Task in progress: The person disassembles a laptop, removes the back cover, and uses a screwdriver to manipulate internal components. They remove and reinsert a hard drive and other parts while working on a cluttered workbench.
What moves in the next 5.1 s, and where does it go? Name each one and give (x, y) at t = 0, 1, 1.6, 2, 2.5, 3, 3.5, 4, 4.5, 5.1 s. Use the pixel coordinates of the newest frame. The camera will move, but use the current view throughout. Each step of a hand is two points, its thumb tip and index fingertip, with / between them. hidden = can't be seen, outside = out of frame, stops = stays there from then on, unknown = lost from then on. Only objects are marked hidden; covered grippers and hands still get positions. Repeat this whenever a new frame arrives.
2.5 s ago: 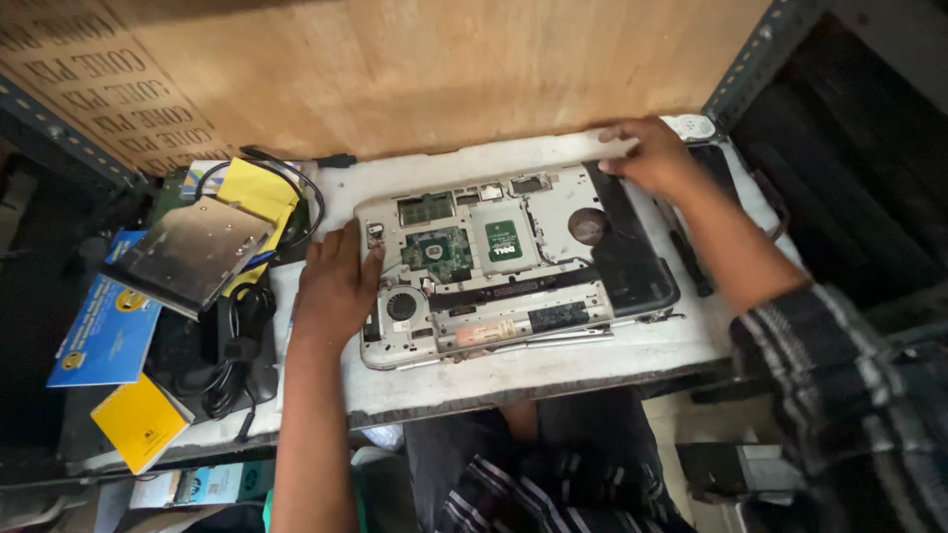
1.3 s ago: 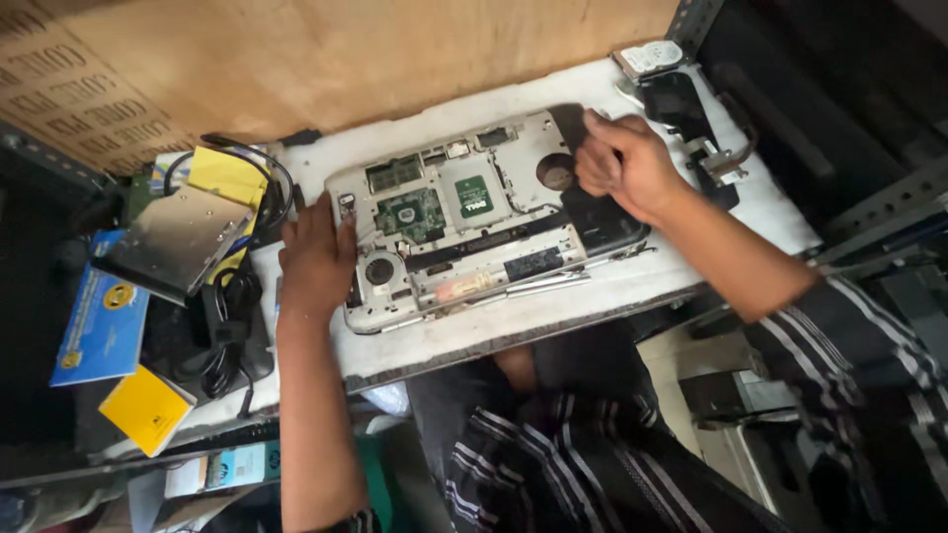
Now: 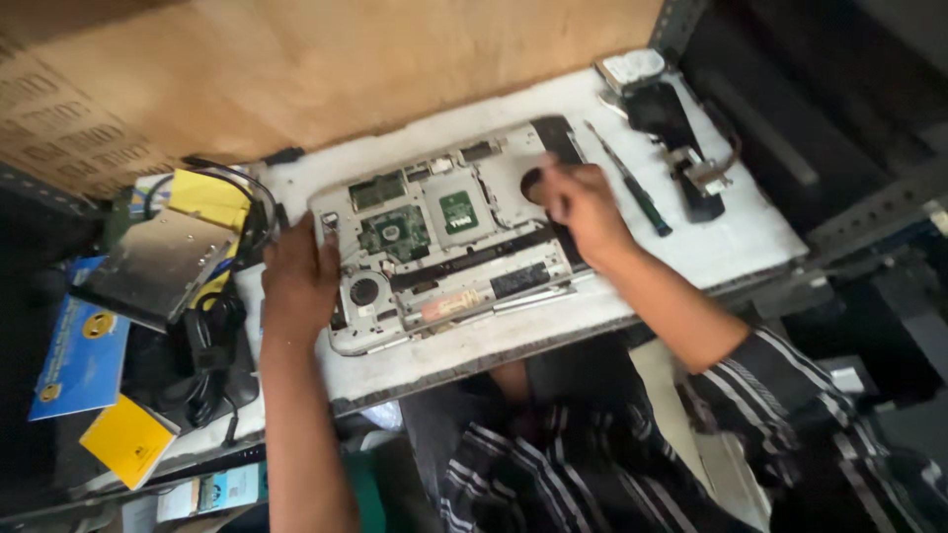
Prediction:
silver Dell laptop with exposed internals: (462, 232) (462, 232) (462, 232) (462, 248) (468, 236) (458, 253) (429, 276) (466, 232) (466, 238) (466, 239)
black laptop back cover panel: (667, 130) (655, 151) (579, 168) (551, 230) (541, 311) (555, 339) (571, 317) (500, 136) (413, 166) (482, 35)
left hand: (328, 241)/(309, 213) (325, 246)/(303, 221) (354, 265)/(297, 205) (403, 206)/(383, 186) (416, 180)/(391, 179) (391, 186)/(371, 201) (316, 253)/(318, 284) (402, 313)/(401, 299) (497, 330)/(509, 322) (461, 346)/(468, 348)
right hand: (547, 156)/(560, 205) (652, 174)/(686, 133) (607, 205)/(591, 142) (587, 269)/(556, 215) (560, 335)/(557, 317) (523, 356)/(499, 355) (526, 346)/(529, 319) (516, 164)/(513, 156) (456, 174)/(430, 147) (507, 59)/(493, 38)

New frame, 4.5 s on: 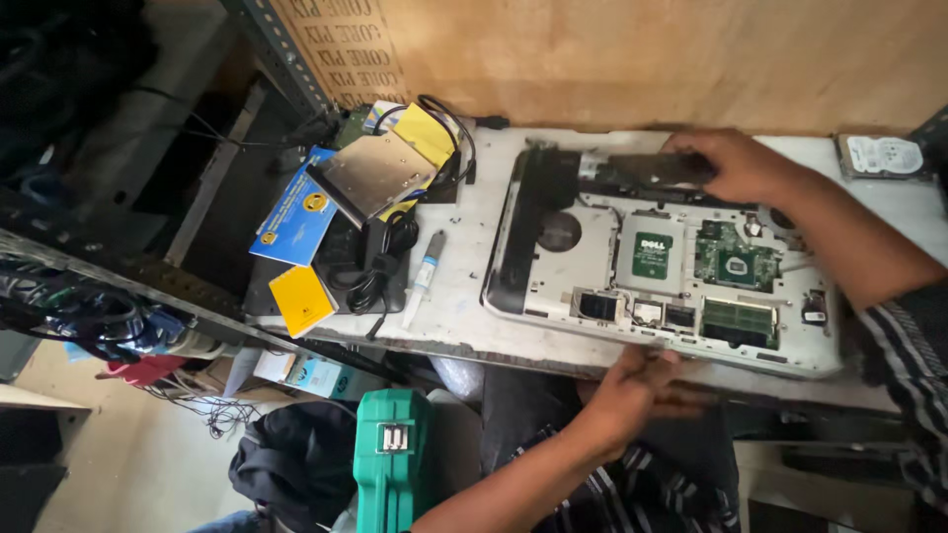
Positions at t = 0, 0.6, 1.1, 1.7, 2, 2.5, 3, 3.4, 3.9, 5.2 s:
black laptop back cover panel: (652, 169) (839, 71) (927, 184) (823, 244) (692, 139) (596, 157) (572, 134) (581, 159) (607, 155) (602, 162)
copper pipe heatsink: outside outside outside outside outside outside outside outside outside (905, 228)
left hand: (671, 352)/(677, 351) (655, 349)/(655, 355) (788, 262)/(760, 181) (769, 312)/(811, 294) (650, 205)/(664, 197) (558, 179)/(555, 176) (524, 142)/(516, 118) (545, 169)/(559, 126) (580, 211)/(593, 166) (743, 293)/(759, 221)
right hand: (680, 193)/(666, 158) (835, 102)/(836, 78) (870, 188)/(898, 164) (822, 208)/(826, 161) (929, 176)/(939, 153) outside outside outside outside (827, 205)/(847, 189)

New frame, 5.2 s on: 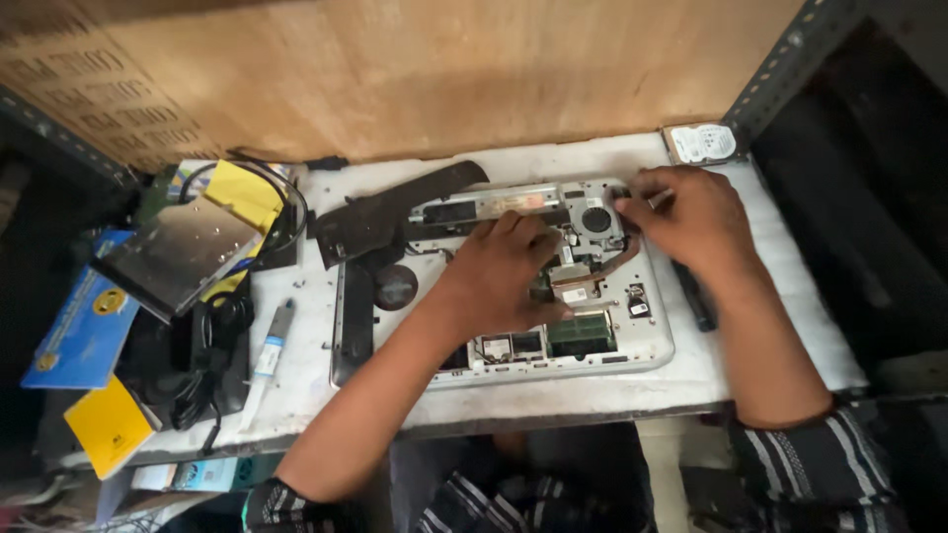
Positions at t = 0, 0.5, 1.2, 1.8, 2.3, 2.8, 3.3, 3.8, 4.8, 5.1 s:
left hand: (560, 318)/(556, 243) (556, 301)/(554, 250) (539, 297)/(530, 273) (563, 267)/(549, 264) (565, 285)/(562, 269) (586, 329)/(551, 291) (564, 305)/(540, 258) (546, 284)/(539, 270) (543, 276)/(537, 264) (536, 279)/(534, 268)
right hand: (618, 211)/(633, 192) (622, 215)/(628, 191) (633, 229)/(629, 199) (633, 228)/(629, 201) (630, 231)/(622, 199) (627, 222)/(637, 203) (622, 213)/(635, 211) (624, 212)/(636, 212) (638, 218)/(626, 186) (615, 225)/(625, 197)

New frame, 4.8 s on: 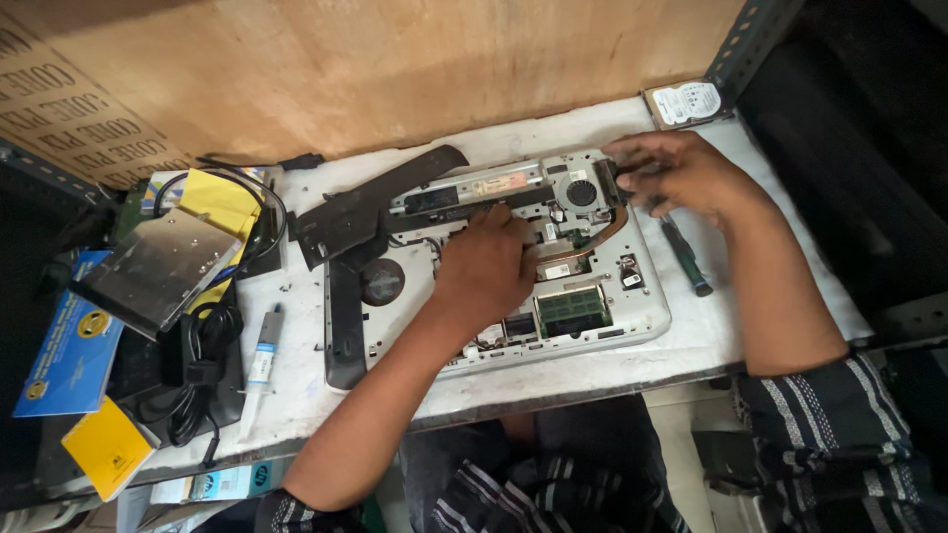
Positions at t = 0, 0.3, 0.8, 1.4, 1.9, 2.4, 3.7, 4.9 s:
copper pipe heatsink: (591, 243) (587, 245) (589, 243) (587, 247) (584, 254) (586, 256) (573, 256) (573, 256)
green and black screwdriver: (677, 243) (677, 243) (677, 243) (677, 243) (677, 243) (677, 243) (598, 176) (576, 181)
left hand: (531, 256)/(524, 245) (524, 260)/(521, 249) (540, 240)/(534, 227) (541, 280)/(534, 245) (525, 267)/(537, 252) (544, 274)/(557, 250) (508, 249)/(518, 216) (511, 248)/(527, 200)
right hand: (625, 187)/(611, 155) (601, 197)/(610, 166) (603, 190)/(617, 172) (600, 195)/(623, 187) (624, 158)/(646, 153) (694, 232)/(721, 219) (620, 162)/(611, 110) (572, 180)/(573, 134)

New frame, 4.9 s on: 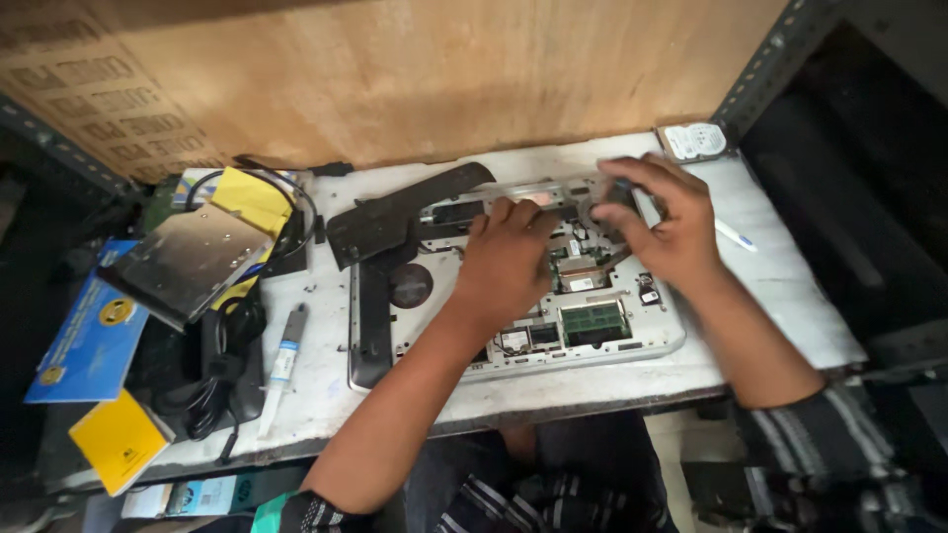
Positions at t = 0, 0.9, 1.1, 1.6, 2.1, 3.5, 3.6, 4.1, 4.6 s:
green and black screwdriver: (610, 204) (609, 219) (609, 216) (609, 217) (618, 213) (596, 245) (598, 249) (584, 250) (583, 252)
left hand: (535, 265)/(554, 221) (607, 239)/(601, 213) (602, 235)/(610, 198) (602, 242)/(606, 226) (552, 269)/(563, 249) (592, 293)/(586, 245) (599, 296)/(583, 262) (589, 284)/(588, 274) (587, 289)/(581, 281)
right hand: (602, 204)/(606, 162) (592, 218)/(602, 183) (607, 217)/(600, 177) (617, 217)/(607, 182) (601, 216)/(612, 181) (603, 243)/(592, 211) (586, 251)/(590, 221) (595, 255)/(586, 221) (598, 262)/(586, 221)

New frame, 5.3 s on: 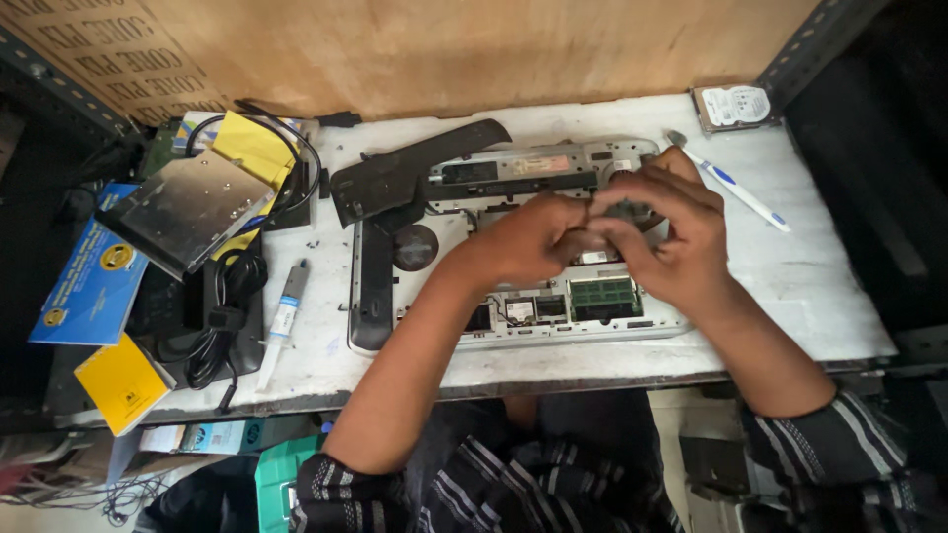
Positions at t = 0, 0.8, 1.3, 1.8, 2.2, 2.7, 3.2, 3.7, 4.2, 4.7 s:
green and black screwdriver: (615, 216) (615, 202) (623, 202) (618, 206) (620, 209) (609, 199) (626, 170) (608, 177) (598, 185) (606, 176)
left hand: (602, 248)/(604, 237) (598, 239)/(625, 227) (605, 244)/(609, 219) (604, 246)/(620, 220) (610, 259)/(612, 224) (600, 243)/(611, 234) (539, 192)/(559, 174) (543, 197)/(559, 183) (542, 194)/(552, 182) (543, 203)/(559, 175)
right hand: (602, 216)/(602, 196) (616, 219)/(617, 167) (601, 216)/(618, 171) (620, 214)/(614, 172) (606, 216)/(609, 175) (616, 219)/(612, 174) (629, 178)/(641, 128) (616, 184)/(619, 133) (608, 196)/(599, 150) (609, 183)/(618, 140)

